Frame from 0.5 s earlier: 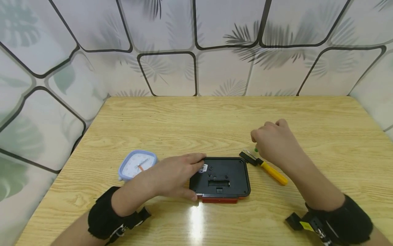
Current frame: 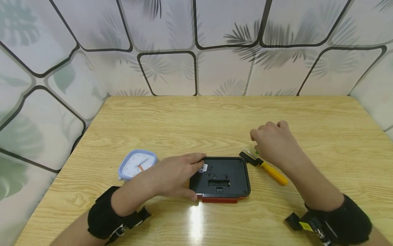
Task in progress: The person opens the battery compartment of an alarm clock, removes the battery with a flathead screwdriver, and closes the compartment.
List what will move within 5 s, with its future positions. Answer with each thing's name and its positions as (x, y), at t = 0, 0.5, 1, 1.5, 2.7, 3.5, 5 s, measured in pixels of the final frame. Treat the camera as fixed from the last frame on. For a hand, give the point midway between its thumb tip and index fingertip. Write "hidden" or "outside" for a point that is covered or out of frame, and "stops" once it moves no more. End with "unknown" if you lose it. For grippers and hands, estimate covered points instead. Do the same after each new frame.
red alarm clock with black back: (219, 179) (219, 179) (219, 179) (219, 179) (219, 179) (219, 179) (210, 169)
black battery cover: (248, 159) (246, 157) (245, 156) (243, 155) (212, 184) (212, 183) hidden
right hand: (253, 146) (245, 161) (249, 166) (251, 163) (220, 186) (216, 191) (217, 179)

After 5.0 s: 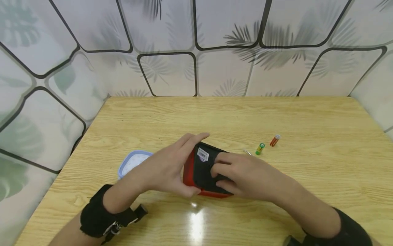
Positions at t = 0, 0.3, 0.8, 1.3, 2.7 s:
red alarm clock with black back: (210, 170) (206, 166) (207, 162) (209, 156) hidden
right hand: (216, 180) (213, 164) (213, 162) (216, 156) unknown

